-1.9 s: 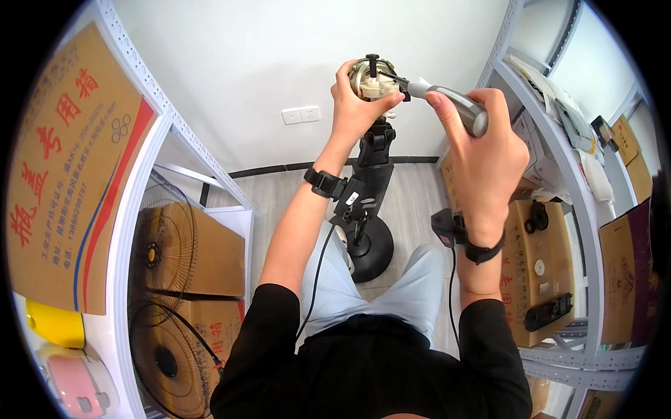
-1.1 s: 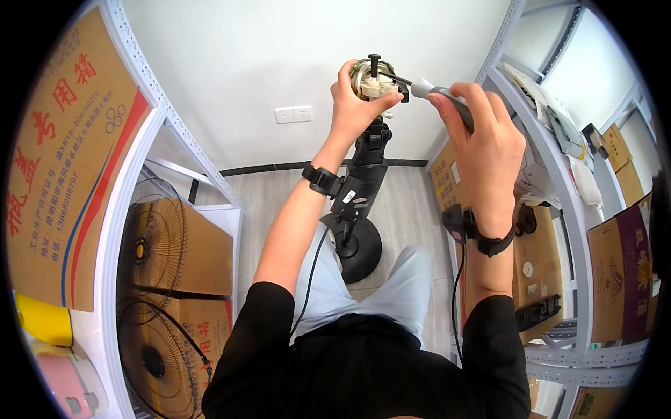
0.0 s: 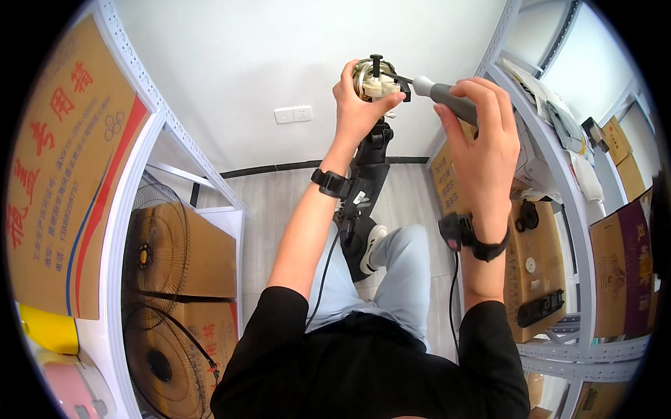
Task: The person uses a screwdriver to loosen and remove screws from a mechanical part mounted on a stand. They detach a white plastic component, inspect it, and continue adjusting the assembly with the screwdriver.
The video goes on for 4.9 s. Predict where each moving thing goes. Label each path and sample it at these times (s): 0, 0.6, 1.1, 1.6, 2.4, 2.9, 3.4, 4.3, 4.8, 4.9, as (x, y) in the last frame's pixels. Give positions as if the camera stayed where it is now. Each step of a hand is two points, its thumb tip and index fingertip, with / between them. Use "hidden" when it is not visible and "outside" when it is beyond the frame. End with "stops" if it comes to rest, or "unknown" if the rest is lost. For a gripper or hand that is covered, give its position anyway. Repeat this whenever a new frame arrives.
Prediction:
right hand: (438, 104)/(459, 83) (447, 112)/(462, 95) (440, 110)/(458, 96) (439, 105)/(455, 87) (442, 113)/(460, 94) (445, 109)/(452, 93) (433, 107)/(450, 92) (437, 101)/(448, 85) (444, 113)/(450, 97) (443, 102)/(452, 91)

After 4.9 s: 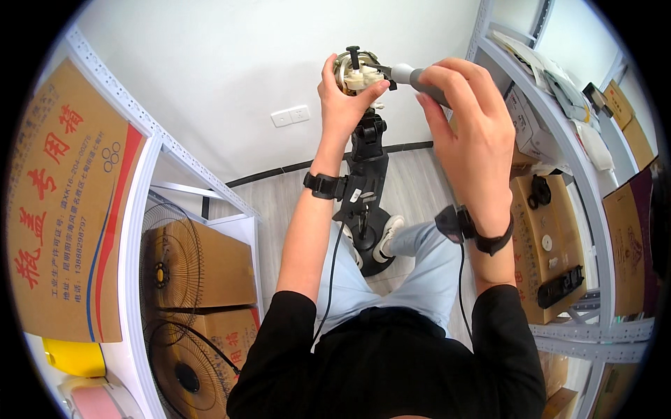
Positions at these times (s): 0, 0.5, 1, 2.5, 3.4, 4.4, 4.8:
gray and white screwdriver: (414, 78) (416, 74) (414, 80) (455, 152) (406, 140) (384, 132) (397, 145)
left hand: (387, 85)/(337, 58) (384, 84)/(334, 59) (384, 84)/(335, 59) (354, 126)/(362, 116) (321, 102)/(335, 106) (363, 114)/(342, 106) (367, 145)/(345, 118)
right hand: (424, 87)/(431, 73) (422, 86)/(434, 71) (420, 99)/(435, 79) (477, 164)/(486, 155) (410, 163)/(431, 154) (386, 157)/(396, 150) (397, 167)/(414, 160)

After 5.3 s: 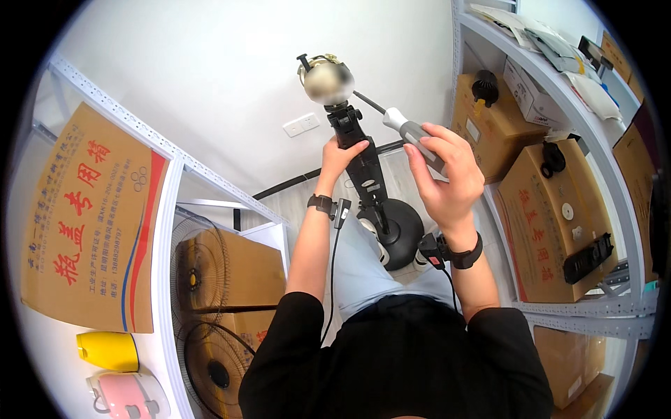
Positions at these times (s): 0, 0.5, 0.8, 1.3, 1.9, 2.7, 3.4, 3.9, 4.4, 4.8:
gray and white screwdriver: (405, 128) (436, 150) (396, 131) (335, 110) (329, 107) (324, 101) (332, 99) (328, 102) (317, 104) (321, 103)
black fan stand with exposed motor: (360, 159) (356, 161) (351, 156) (341, 148) (338, 146) (283, 122) stops
left hand: (366, 144)/(355, 139) (356, 133)/(350, 136) (357, 132)/(350, 137) (357, 133)/(352, 144) (360, 134)/(353, 139) (301, 88)/(319, 103) (313, 87)/(328, 91) (315, 87)/(327, 94) (314, 84)/(326, 93) (320, 84)/(332, 93)
right hand: (409, 147)/(425, 138) (443, 173)/(463, 169) (409, 148)/(423, 139) (343, 124)/(350, 114) (337, 123)/(344, 111) (328, 113)/(344, 90) (342, 121)/(346, 92) (339, 122)/(341, 99) (336, 117)/(325, 94) (335, 112)/(336, 84)

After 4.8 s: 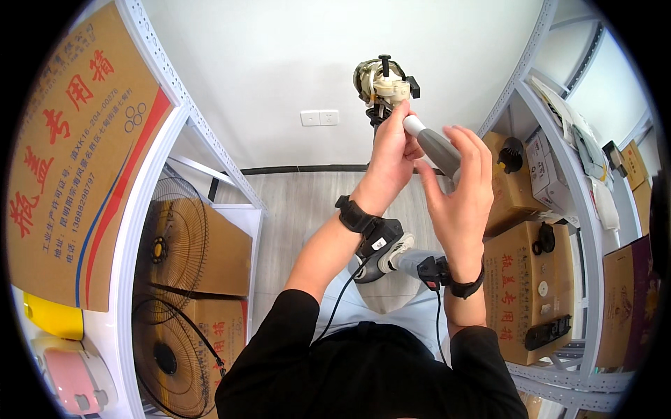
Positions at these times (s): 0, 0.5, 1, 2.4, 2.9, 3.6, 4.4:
left hand: (404, 101)/(413, 119) (410, 109)/(426, 128) (411, 119)/(422, 138) (413, 125)/(410, 149) (412, 124)/(417, 151) (412, 132)/(433, 144) (415, 126)/(416, 149)
right hand: (431, 152)/(454, 128) (423, 159)/(453, 135) (426, 166)/(447, 136) (429, 165)/(449, 147) (428, 168)/(442, 150) (434, 160)/(461, 148) (432, 168)/(453, 153)

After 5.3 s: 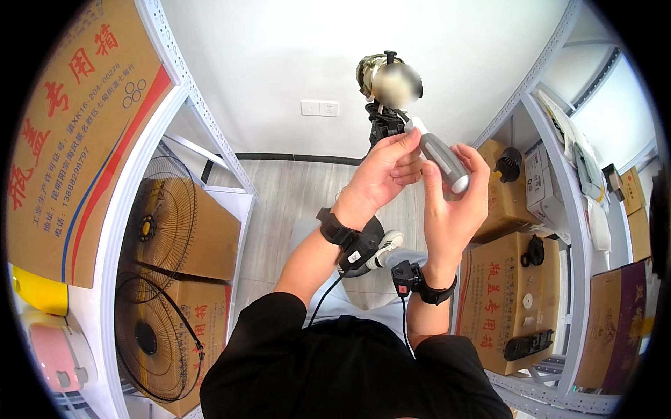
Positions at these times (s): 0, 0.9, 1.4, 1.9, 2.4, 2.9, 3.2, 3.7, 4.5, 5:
gray and white screwdriver: (429, 142) (431, 148) (429, 145) (425, 143) (424, 145) (427, 148) (436, 153) (451, 160) (462, 148) (458, 149)
black fan stand with exposed motor: (382, 133) (382, 133) (382, 133) (382, 133) (382, 133) (382, 133) (382, 133) (382, 133) (382, 133) (423, 178)
left hand: (412, 124)/(421, 146) (382, 109)/(412, 122) (374, 96)/(368, 98) (377, 95)/(369, 95) (376, 95)/(369, 96) (379, 104)/(371, 97) (378, 99)/(376, 94) (368, 109)/(365, 113) (340, 83)/(344, 72) (384, 72)/(354, 61)
right hand: (429, 164)/(454, 152) (438, 169)/(450, 160) (434, 163)/(448, 156) (428, 161)/(440, 155) (428, 163)/(439, 158) (432, 166)/(444, 160) unknown

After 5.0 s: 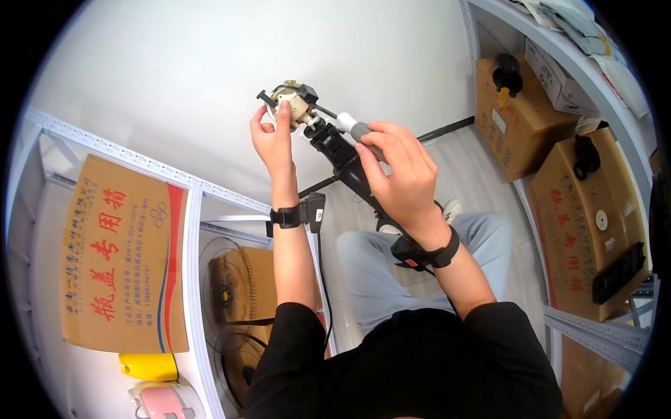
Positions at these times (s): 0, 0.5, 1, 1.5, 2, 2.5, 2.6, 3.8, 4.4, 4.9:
gray and white screwdriver: (355, 128) (348, 74) (255, 40) (263, 41) (257, 45) (254, 47) (250, 50) (256, 46) (249, 53) (257, 46)
left hand: (282, 104)/(267, 108) (289, 104)/(273, 104) (298, 105)/(278, 102) stops
right hand: (367, 144)/(371, 137) (347, 85)/(375, 44) (226, 20)/outside (232, 22)/outside (225, 27)/(228, 1) (219, 29)/(220, 9) (217, 33)/(217, 11) (223, 35)/(227, 13) (211, 49)/(211, 23) (219, 41)/(221, 18)

